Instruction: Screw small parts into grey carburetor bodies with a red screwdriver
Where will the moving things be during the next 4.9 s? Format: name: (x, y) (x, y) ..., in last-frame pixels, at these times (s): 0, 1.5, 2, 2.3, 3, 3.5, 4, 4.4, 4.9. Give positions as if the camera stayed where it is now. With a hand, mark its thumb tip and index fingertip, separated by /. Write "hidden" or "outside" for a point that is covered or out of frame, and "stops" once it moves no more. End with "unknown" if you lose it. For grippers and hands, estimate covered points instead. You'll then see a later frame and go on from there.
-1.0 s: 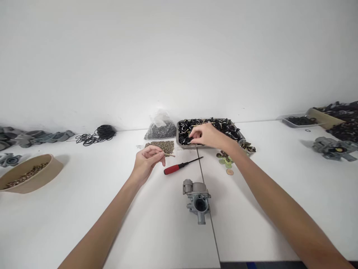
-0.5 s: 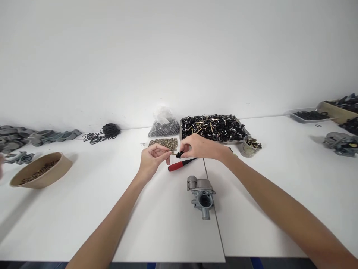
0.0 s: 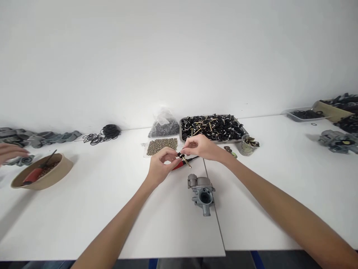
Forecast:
grey carburetor body: (202, 194) (197, 173) (198, 170) (198, 170) (197, 170) (199, 172) (202, 180) (199, 196) (199, 194)
red-handled screwdriver: (181, 164) (181, 164) hidden hidden hidden hidden (183, 163) (182, 161) (144, 141)
brass shaft with black lever: (183, 159) (181, 157) (188, 160) (189, 163) (189, 164) (190, 165) (192, 179) (189, 199) (190, 200)
left hand: (182, 160)/(177, 156) (183, 157)/(177, 156) (188, 161)/(183, 161) (190, 164)/(187, 166) (188, 164)/(188, 165) (188, 167)/(189, 164) (180, 160)/(183, 160) (180, 166)/(180, 164) (138, 136)/(139, 138)
right hand: (180, 153)/(183, 154) (193, 155)/(190, 158) (197, 150)/(194, 156) (196, 151)/(194, 156) (195, 153)/(193, 155) (195, 152)/(193, 156) (191, 162)/(188, 167) (185, 179)/(182, 184) (220, 151)/(218, 150)

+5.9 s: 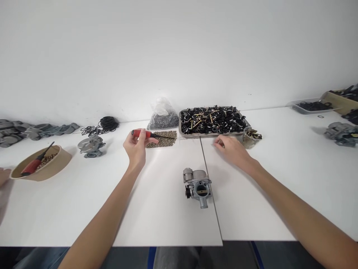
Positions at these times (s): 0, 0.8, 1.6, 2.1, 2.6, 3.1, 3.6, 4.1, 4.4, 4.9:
red-handled screwdriver: (150, 134) (150, 135) (151, 135) (137, 134) (145, 136) (141, 134) (139, 134) (138, 133) (141, 131) (138, 133)
left hand: (145, 129)/(145, 132) (145, 129)/(146, 131) (146, 129)/(147, 132) (131, 126)/(132, 131) (140, 128)/(141, 133) (134, 126)/(135, 131) (132, 126)/(133, 131) (134, 128)/(134, 131) (136, 128)/(135, 129) (128, 127)/(131, 129)
right hand: (217, 144)/(216, 145) (187, 137)/(189, 140) (234, 92)/(235, 97) (221, 148)/(222, 148) (224, 153)/(227, 153) (226, 153)/(226, 152) (226, 152)/(226, 149) (223, 148)/(220, 149) (218, 150)/(216, 152) (216, 148)/(215, 149)

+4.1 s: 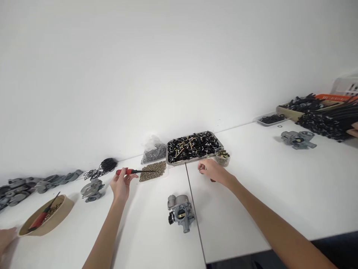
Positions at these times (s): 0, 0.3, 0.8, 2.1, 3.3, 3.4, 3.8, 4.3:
red-handled screwdriver: (131, 171) (133, 169) (131, 172) (141, 172) stops
round brass valve disc: hidden hidden hidden (184, 182) (182, 208) (180, 210) (181, 214) (182, 214)
left hand: (128, 168)/(128, 170) (129, 168)/(129, 168) (123, 169)/(126, 169) (136, 170)/(137, 170) stops
right hand: (203, 171)/(201, 172) (199, 173)/(198, 175) (197, 172)/(197, 172) (182, 180)/(185, 179) (178, 204)/(176, 205) (177, 207)/(175, 207) (177, 215)/(176, 210) (178, 189)/(179, 187)

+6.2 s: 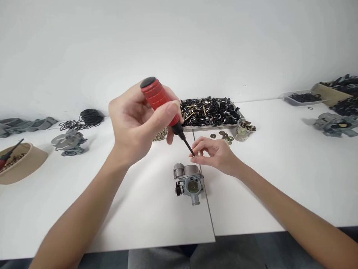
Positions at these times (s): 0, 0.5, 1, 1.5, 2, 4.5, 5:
grey carburetor body: (190, 182) (190, 184) (191, 185) (191, 185) (189, 174) (172, 189) (172, 189)
red-handled screwdriver: (173, 121) (159, 139) (183, 157) (186, 157) (194, 168) (194, 156) (191, 164)
left hand: (182, 107)/(180, 109) (173, 123)/(179, 117) (201, 150)/(196, 140) (206, 156)/(201, 145) unknown
right hand: (193, 162)/(194, 158) (189, 199)/(173, 190) (188, 197)/(175, 193) (189, 197)/(175, 193) (186, 191)/(174, 184) unknown

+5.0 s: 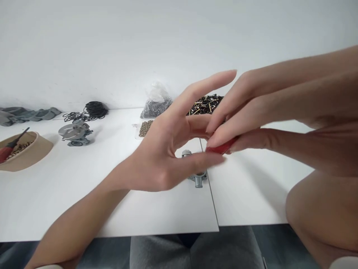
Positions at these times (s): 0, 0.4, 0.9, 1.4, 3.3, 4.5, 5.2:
red-handled screwdriver: (219, 146) (219, 145) (222, 144) (218, 143) (212, 144) (216, 146) (217, 140)
left hand: (223, 169)/(266, 88) (220, 159)/(259, 101) (224, 163)/(263, 97) (220, 159)/(266, 122) (234, 153)/(233, 91) (227, 158)/(244, 80) (237, 154)/(239, 90)

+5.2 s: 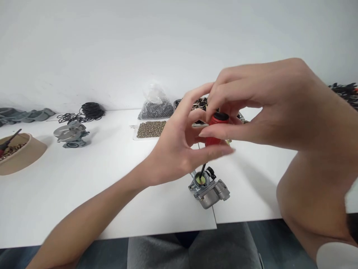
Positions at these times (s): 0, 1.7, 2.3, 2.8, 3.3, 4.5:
grey carburetor body: (208, 189) (208, 189) (208, 197) (207, 200) (205, 201) (199, 244)
red-handled screwdriver: (214, 139) (215, 144) (215, 151) (211, 155) (213, 150) (145, 146)
round brass valve disc: (201, 179) (201, 179) (199, 188) (199, 190) hidden hidden
left hand: (232, 152)/(233, 94) (235, 153)/(239, 117) (238, 161)/(252, 123) (242, 164)/(249, 151) (267, 145)/(253, 154) (139, 125)/(133, 130)

